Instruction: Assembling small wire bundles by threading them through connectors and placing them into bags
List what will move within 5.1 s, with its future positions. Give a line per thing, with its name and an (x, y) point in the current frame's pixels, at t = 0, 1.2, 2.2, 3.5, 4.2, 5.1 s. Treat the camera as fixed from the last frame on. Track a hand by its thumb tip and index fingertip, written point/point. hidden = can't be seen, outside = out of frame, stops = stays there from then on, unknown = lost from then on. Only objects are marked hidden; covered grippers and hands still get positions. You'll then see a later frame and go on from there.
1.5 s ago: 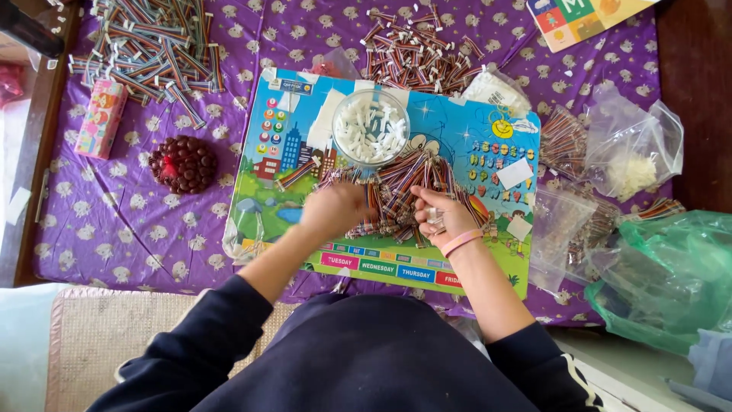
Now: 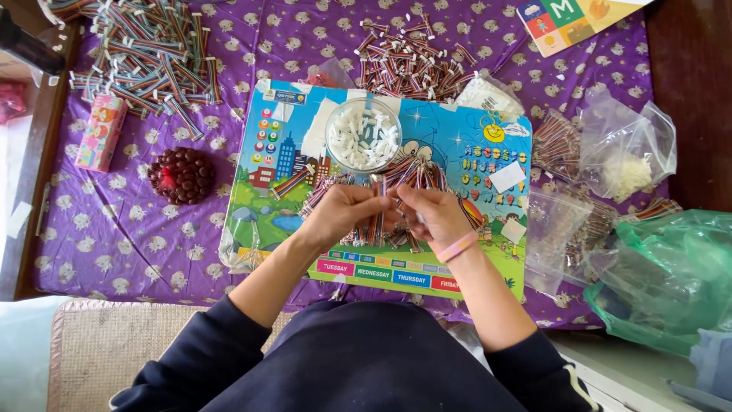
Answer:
multicolored ribbon wire: (381, 204) (384, 207) (374, 218) (349, 223) (353, 223) (368, 218)
left hand: (371, 184)/(379, 184) (386, 199)/(388, 203) (381, 226)/(385, 232) (363, 227)/(365, 229) (368, 227)/(369, 229) (369, 216)/(375, 230)
right hand: (388, 211)/(388, 215) (393, 181)/(390, 195) (385, 218)/(376, 203) (383, 221)/(377, 209) (380, 220)/(376, 212) (374, 216)/(377, 209)

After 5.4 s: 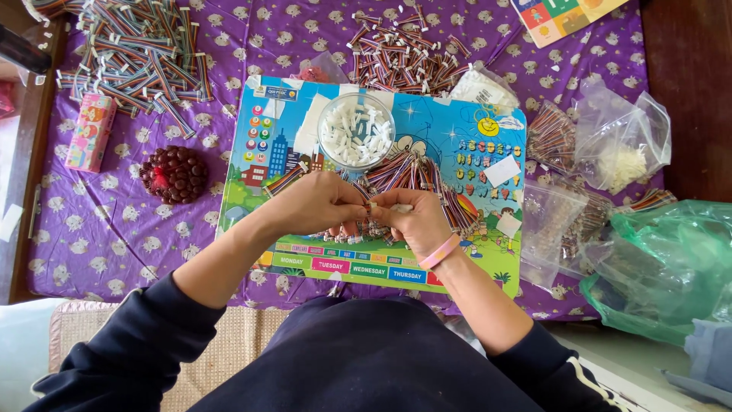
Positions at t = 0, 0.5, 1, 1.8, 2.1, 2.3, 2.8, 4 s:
multicolored ribbon wire: (363, 212) (358, 206) (360, 205) (281, 173) stops
multicolored ribbon wire: hidden hidden hidden (368, 188) (379, 186) (377, 195) (381, 208) (379, 207)
left hand: (364, 211)/(369, 223) (356, 197)/(360, 210) (365, 195)/(363, 205) (375, 193)/(358, 205) (384, 187)/(380, 196) (383, 183)/(389, 190) (396, 198)/(396, 210) (382, 212)/(390, 215)
right hand: (370, 212)/(372, 203) (371, 207)/(371, 201) (367, 204)/(369, 198) (393, 191)/(390, 203) (382, 208)/(380, 215) (380, 213)/(377, 218) (393, 175)/(390, 182) (390, 195)/(381, 189)

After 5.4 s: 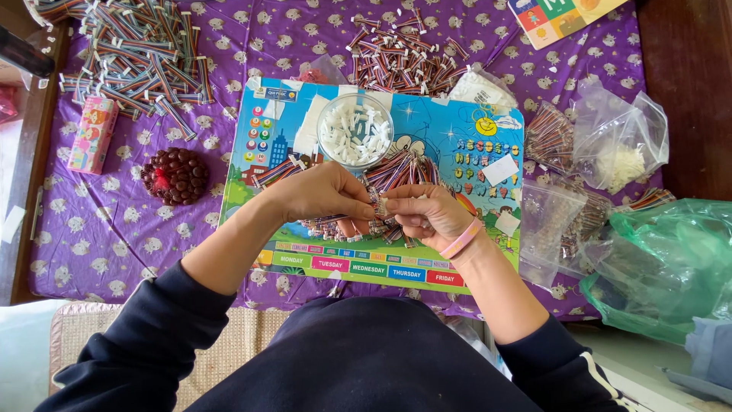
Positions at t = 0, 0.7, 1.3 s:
multicolored ribbon wire: (357, 213) (365, 204) (369, 201)
left hand: (373, 217)/(377, 218) (370, 202)/(373, 219) (373, 201)/(366, 218)

